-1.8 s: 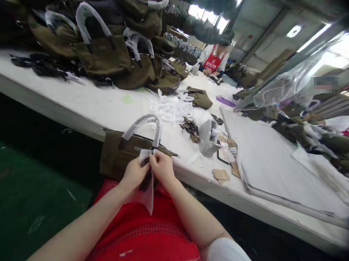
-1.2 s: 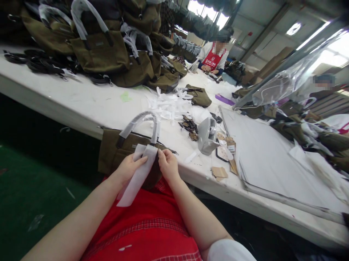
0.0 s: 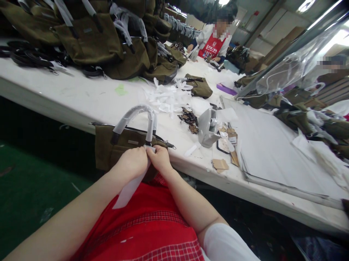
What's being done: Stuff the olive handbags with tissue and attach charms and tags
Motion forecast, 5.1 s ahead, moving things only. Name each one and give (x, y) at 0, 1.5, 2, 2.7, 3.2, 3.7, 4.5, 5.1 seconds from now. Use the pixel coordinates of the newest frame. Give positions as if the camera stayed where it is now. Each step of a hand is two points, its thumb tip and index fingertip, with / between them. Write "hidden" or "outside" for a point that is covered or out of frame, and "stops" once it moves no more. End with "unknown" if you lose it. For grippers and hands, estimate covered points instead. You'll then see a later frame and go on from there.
white tissue charm sleeve: (135, 180) (138, 175) (139, 173) (141, 171) (137, 174) (137, 174) (128, 182) (134, 176)
piece of clear tape: hidden hidden (217, 129) (201, 142) (146, 150) (145, 152) hidden hidden
right hand: (146, 147)/(150, 156) (190, 140)/(186, 142) (219, 130)/(215, 133) (202, 142)/(199, 147) (148, 151)/(148, 158) (144, 150)/(152, 159) (154, 149)/(149, 162) (134, 165)/(137, 174)

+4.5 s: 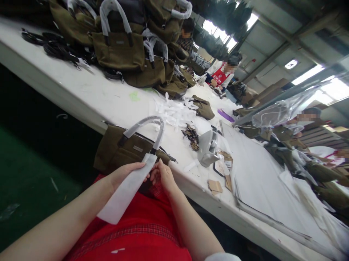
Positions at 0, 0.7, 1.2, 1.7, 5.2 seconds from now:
white tissue charm sleeve: (128, 188) (133, 182) (139, 168) (135, 173) (131, 180)
left hand: (147, 163)/(150, 170) (136, 178)/(138, 169) (131, 179)/(134, 167) (122, 191)/(131, 178) (129, 194)/(127, 193)
right hand: (160, 159)/(150, 170) (136, 171)/(135, 181) (134, 171)/(133, 182) (127, 180)/(122, 186) (170, 170)/(168, 173)

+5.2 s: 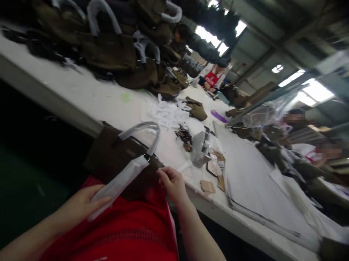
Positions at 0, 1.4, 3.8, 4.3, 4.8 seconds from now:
white tissue charm sleeve: (120, 185) (114, 183) (137, 172) (137, 172) (129, 178)
brown hang tag with barcode: hidden hidden (226, 168) (220, 170) (155, 175)
left hand: (114, 200)/(113, 200) (105, 184)/(109, 183) unknown
right hand: (159, 172)/(157, 176) (104, 195)/(106, 200) (227, 180)/(228, 176) (223, 180)/(218, 173) (159, 172)/(153, 168)

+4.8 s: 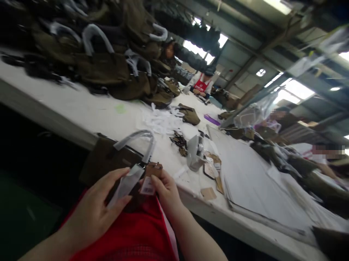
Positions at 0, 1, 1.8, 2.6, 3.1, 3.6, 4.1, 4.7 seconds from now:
olive handbag with wrapped handles: (117, 168) (117, 168) (117, 168) (117, 168) (117, 168) (117, 168) (125, 177) (120, 181)
white tissue charm sleeve: (125, 186) (113, 206) stops
brown hang tag with barcode: (150, 180) (115, 192) (97, 208) (103, 203) (92, 199) (102, 175) (107, 174) hidden
left hand: (126, 196)/(127, 174) (95, 201)/(95, 212) (66, 187)/(68, 196) (97, 195)/(104, 185) (89, 186)/(93, 175) (105, 149)/(107, 149) (113, 152)/(112, 156) (108, 160)/(108, 166)
right hand: (153, 176)/(148, 174) (119, 177)/(116, 179) (101, 191)/(97, 192) (100, 185)/(102, 183) (94, 196)/(101, 190) (108, 158)/(115, 158) (115, 156)/(118, 156) (109, 164)/(112, 163)

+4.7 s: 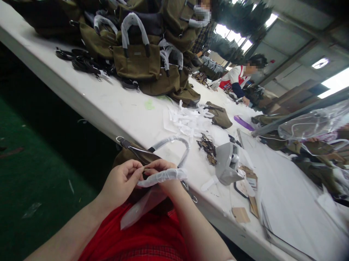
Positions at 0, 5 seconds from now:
large white tissue sheet: (294, 203) outside
left hand: (145, 168)/(144, 172) (258, 221)/(239, 209)
right hand: (145, 171)/(146, 168) outside

